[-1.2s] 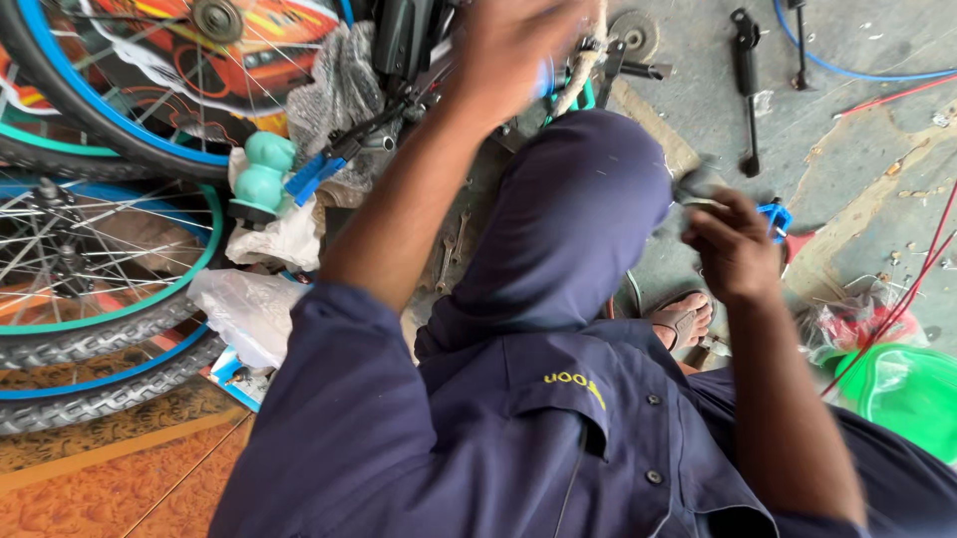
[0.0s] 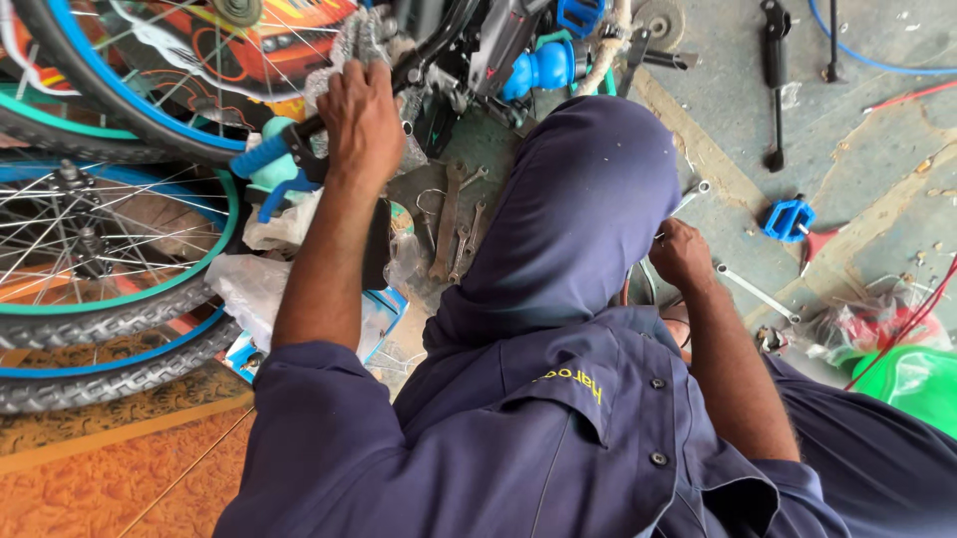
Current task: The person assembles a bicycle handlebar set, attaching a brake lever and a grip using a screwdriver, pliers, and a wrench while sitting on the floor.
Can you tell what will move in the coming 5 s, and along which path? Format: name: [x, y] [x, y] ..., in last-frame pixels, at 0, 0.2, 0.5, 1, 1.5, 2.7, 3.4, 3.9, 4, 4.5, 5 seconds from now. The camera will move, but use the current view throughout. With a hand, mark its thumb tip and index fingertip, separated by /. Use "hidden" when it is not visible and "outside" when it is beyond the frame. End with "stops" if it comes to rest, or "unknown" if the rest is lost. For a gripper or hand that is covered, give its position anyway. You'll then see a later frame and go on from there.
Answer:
black handlebar with blue grips and stem: [423, 54] outside [641, 65] outside outside outside outside outside outside outside outside
left hand: [397, 101]/[380, 79] [430, 31]/outside unknown
right hand: [647, 235]/[654, 233] [662, 211]/[673, 194] [772, 184]/[868, 123] outside [943, 210]/[947, 198] outside outside outside outside outside outside

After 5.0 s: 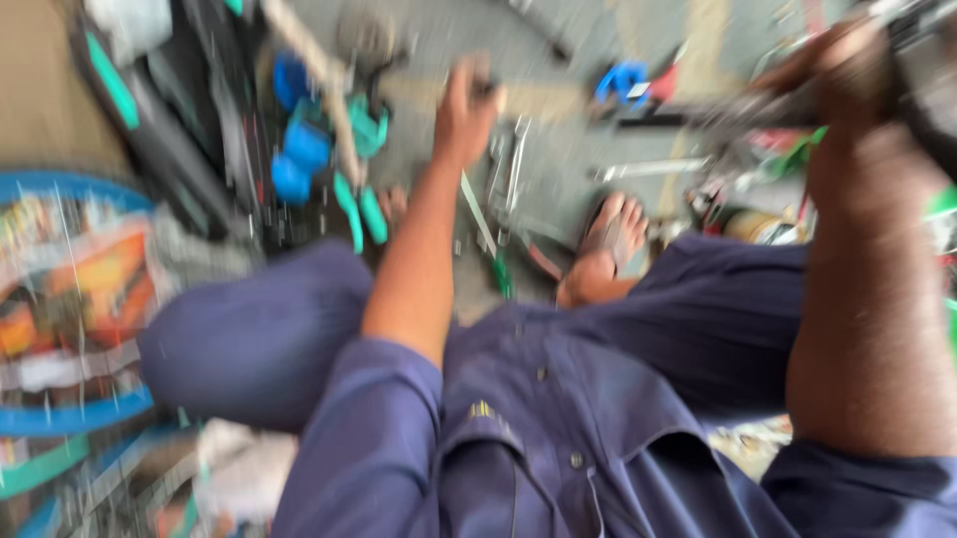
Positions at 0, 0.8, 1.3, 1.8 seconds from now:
black handlebar with blue grips and stem: [890, 75] [925, 44] [936, 57] [831, 16]
black clamp with lever: [481, 90] [414, 115] [550, 66] [550, 55]
left hand: [498, 95]/[483, 69] [431, 122]/[398, 108] [550, 103]/[549, 22] [555, 90]/[546, 28]
right hand: [849, 68]/[878, 24] [850, 25]/outside [876, 26]/outside [777, 14]/outside

